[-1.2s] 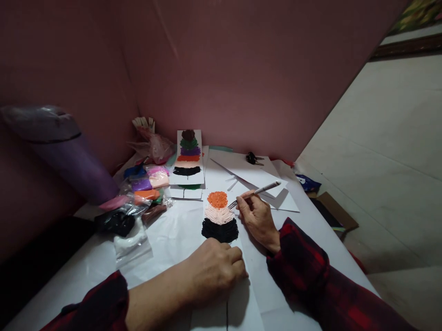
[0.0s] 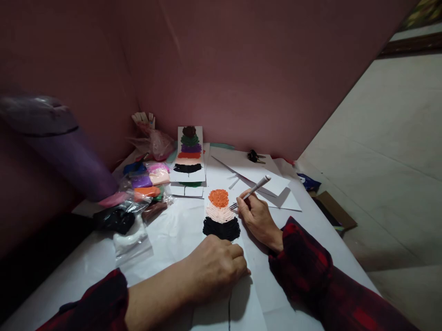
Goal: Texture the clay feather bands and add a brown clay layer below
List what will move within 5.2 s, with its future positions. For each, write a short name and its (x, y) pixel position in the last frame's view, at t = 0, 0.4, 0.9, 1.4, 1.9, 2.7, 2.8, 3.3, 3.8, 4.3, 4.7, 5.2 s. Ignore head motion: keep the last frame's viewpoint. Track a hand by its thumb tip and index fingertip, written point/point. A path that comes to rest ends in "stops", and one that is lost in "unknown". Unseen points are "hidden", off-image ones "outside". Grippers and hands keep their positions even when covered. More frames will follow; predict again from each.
white clay sculpting tool: (251, 191) (251, 190) (251, 190) (258, 188) (256, 190) (258, 189) (262, 188) (265, 187) (252, 203) (248, 204) stops
left hand: (249, 266)/(237, 269) (249, 265)/(238, 269) (249, 266)/(238, 270) (249, 266)/(238, 270) (249, 266)/(239, 270) (249, 266)/(237, 270) (249, 266)/(238, 270) (247, 265)/(238, 270) (247, 268)/(237, 269) (241, 261)/(237, 263) (229, 229)/(226, 237) (212, 212)/(212, 210)
right hand: (238, 198)/(239, 204) (239, 197)/(239, 203) (239, 196)/(239, 202) (242, 193)/(242, 199) (241, 196)/(242, 201) (243, 193)/(243, 199) (246, 192)/(246, 197) (250, 195)/(254, 206) (252, 209)/(268, 224) (251, 197)/(245, 203) (249, 215)/(250, 228) (250, 215)/(247, 224)

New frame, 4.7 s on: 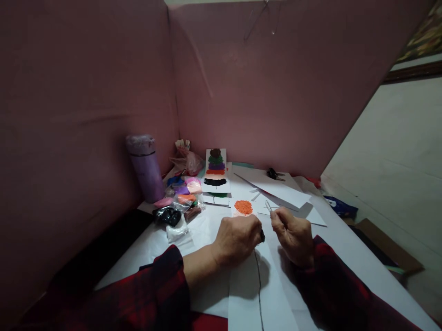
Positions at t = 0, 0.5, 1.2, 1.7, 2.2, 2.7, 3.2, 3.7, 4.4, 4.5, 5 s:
bag of brown clay: (193, 212) (193, 212) (193, 212) (193, 212) (193, 212) (193, 212) (193, 212) (193, 212) (207, 206) (221, 212) (246, 224)
bag of dark blue clay: (175, 181) (175, 181) (175, 182) (181, 176) (177, 173) (175, 178) (177, 182) (178, 184) (178, 190) stops
left hand: (255, 226)/(253, 234) (241, 213)/(240, 212) (176, 206)/(183, 206) (169, 174)/(173, 171) (167, 178)/(173, 174) (177, 174)/(172, 172) (178, 180)/(173, 177) (194, 196)/(187, 199) (207, 207)/(205, 210) (220, 209)/(219, 213) (253, 222)/(247, 227)
right hand: (272, 214)/(274, 227) (273, 215)/(271, 225) (267, 217)/(269, 229) (269, 214)/(271, 227) (269, 215)/(273, 229) (269, 214)/(270, 227) (268, 215)/(271, 229) (268, 216)/(271, 230) (268, 215)/(268, 227) (269, 218)/(264, 225) (263, 220)/(262, 218)

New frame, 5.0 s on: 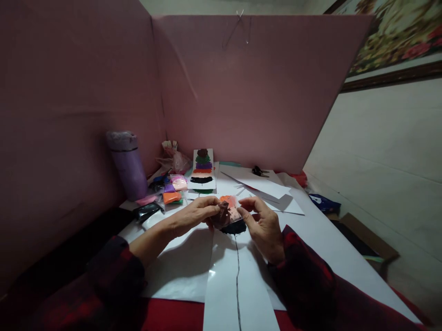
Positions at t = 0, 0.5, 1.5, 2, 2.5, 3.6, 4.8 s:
bag of brown clay: (225, 213) (221, 216) (224, 220) (225, 221) (230, 223) (224, 202) (230, 214)
left hand: (229, 208)/(224, 215) (233, 207)/(227, 216) (234, 212)/(225, 214) (235, 210)/(229, 220) (229, 218)/(228, 222) (228, 219)/(223, 224) (229, 208)/(224, 216)
right hand: (240, 207)/(240, 206) (236, 206)/(236, 216) (232, 214)/(236, 223) (231, 216)/(231, 224) (234, 218)/(234, 224) (235, 219)/(234, 226) (239, 213)/(230, 209)

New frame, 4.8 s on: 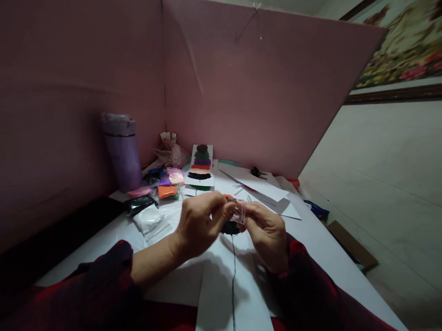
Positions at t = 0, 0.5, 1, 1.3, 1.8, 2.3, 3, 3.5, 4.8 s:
left hand: (233, 206)/(226, 215) (239, 203)/(236, 201) (238, 204)/(236, 202) (238, 205)/(236, 201) (239, 205)/(236, 201) (239, 210)/(236, 205) (239, 204)/(237, 206) (240, 206)/(237, 208) (240, 200)/(237, 217)
right hand: (242, 212)/(232, 208) (241, 211)/(236, 202) (241, 212)/(237, 203) (241, 216)/(236, 204) (240, 217)/(235, 206) (243, 216)/(236, 202) (239, 213)/(235, 204) (238, 218)/(235, 204) (237, 221)/(234, 208)

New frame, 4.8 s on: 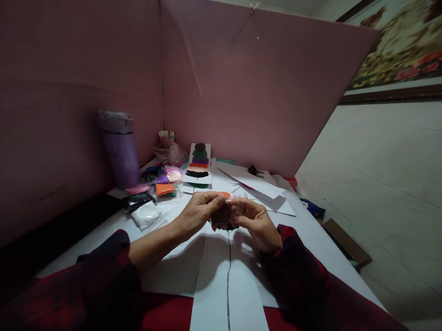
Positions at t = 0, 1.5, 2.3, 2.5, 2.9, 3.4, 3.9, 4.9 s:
left hand: (234, 195)/(231, 212) (233, 194)/(230, 211) (235, 200)/(232, 202) (236, 207)/(234, 201) (236, 205)/(235, 202) (235, 199)/(232, 205) (232, 196)/(231, 203) (233, 202)/(231, 201)

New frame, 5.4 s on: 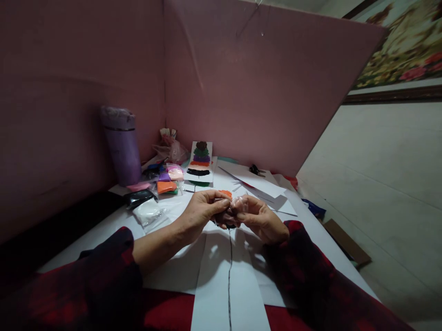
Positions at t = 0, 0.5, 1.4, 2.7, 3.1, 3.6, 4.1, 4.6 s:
left hand: (238, 200)/(232, 204) (232, 193)/(225, 194) (231, 193)/(224, 194) (231, 199)/(226, 200) (230, 198)/(225, 197) (231, 197)/(224, 197) (232, 198)/(224, 199) (235, 203)/(230, 205)
right hand: (238, 216)/(236, 208) (233, 207)/(231, 200) (233, 207)/(233, 203) (229, 211)/(229, 204) (230, 212)/(234, 209) (231, 211)/(231, 202) (232, 219)/(228, 202) (232, 209)/(234, 205)

